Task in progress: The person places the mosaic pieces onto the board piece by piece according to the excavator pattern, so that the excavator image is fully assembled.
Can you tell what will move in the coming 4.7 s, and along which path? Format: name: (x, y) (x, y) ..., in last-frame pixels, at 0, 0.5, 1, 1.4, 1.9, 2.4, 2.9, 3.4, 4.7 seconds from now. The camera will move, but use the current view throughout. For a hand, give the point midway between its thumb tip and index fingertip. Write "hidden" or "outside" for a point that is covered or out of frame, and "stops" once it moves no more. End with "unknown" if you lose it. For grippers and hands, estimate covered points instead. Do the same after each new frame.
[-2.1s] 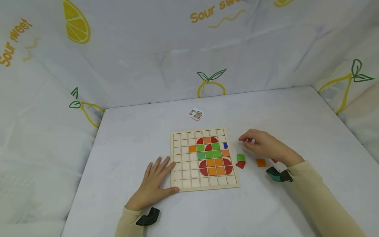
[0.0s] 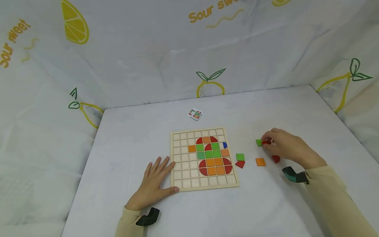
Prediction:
green square tile: (259, 142) (259, 142) (260, 142) (259, 140) (236, 131) (210, 129) (190, 137) (183, 147) (184, 149)
red quarter-circle tile: (267, 142) (254, 139) (250, 144) stops
right hand: (269, 146) (257, 143) (260, 144) (259, 143) (237, 135) (211, 133) (191, 141) (184, 150) (200, 143)

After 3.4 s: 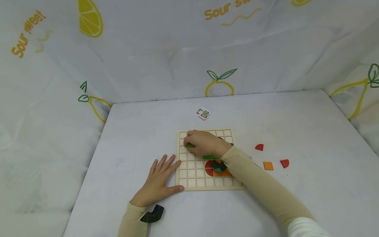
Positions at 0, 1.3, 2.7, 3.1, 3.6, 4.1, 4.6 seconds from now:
red quarter-circle tile: (259, 147) (259, 147) (262, 148) (259, 144) (246, 134) (223, 126) (202, 127)
right hand: (191, 149) (208, 143) (266, 149) (264, 146) (249, 135) (228, 127) (207, 126)

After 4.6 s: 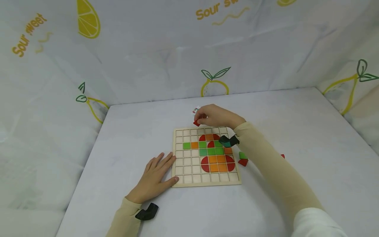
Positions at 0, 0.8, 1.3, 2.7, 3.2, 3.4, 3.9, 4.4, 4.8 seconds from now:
red quarter-circle tile: (196, 123) (178, 135) (177, 144) (178, 147) stops
right hand: (201, 123) (181, 134) (180, 143) (182, 144) (186, 142) (184, 141) (183, 145) (188, 145) (191, 143)

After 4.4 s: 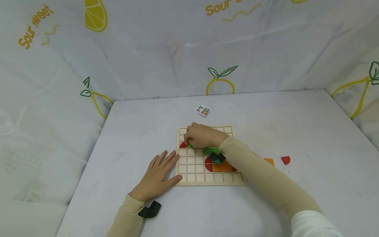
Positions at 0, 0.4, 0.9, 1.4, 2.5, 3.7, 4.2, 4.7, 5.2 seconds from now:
right hand: (192, 143) (196, 142) (208, 139) (218, 143) (246, 138) (270, 161) (264, 159) (255, 160) (255, 153)

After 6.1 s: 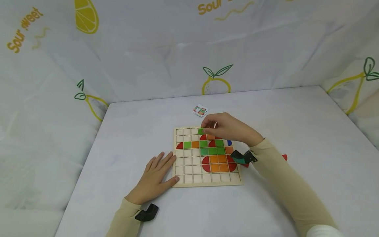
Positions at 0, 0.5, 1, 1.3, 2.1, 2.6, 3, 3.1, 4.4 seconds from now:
green square tile: (201, 131) (185, 137) (178, 146) (177, 151) (177, 153) (176, 153) (186, 152) stops
right hand: (207, 132) (191, 137) (184, 146) (183, 150) (183, 152) (182, 150) (183, 148) stops

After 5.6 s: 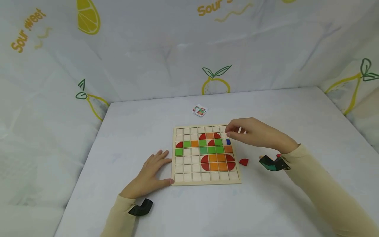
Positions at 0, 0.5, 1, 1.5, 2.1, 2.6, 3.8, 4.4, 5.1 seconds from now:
orange square tile: (261, 157) (261, 157) (261, 157) (265, 160) (254, 143) (228, 131) (190, 143) (188, 153) (187, 154)
wooden grid mosaic board: (206, 154) (206, 154) (213, 151) (216, 149) stops
left hand: (177, 171) (178, 174) (184, 170) (186, 170) (190, 171) (189, 171) unknown
right hand: (231, 137) (260, 143) (269, 150) (268, 163) (258, 147) (234, 136) (193, 146) (191, 154) (191, 156)

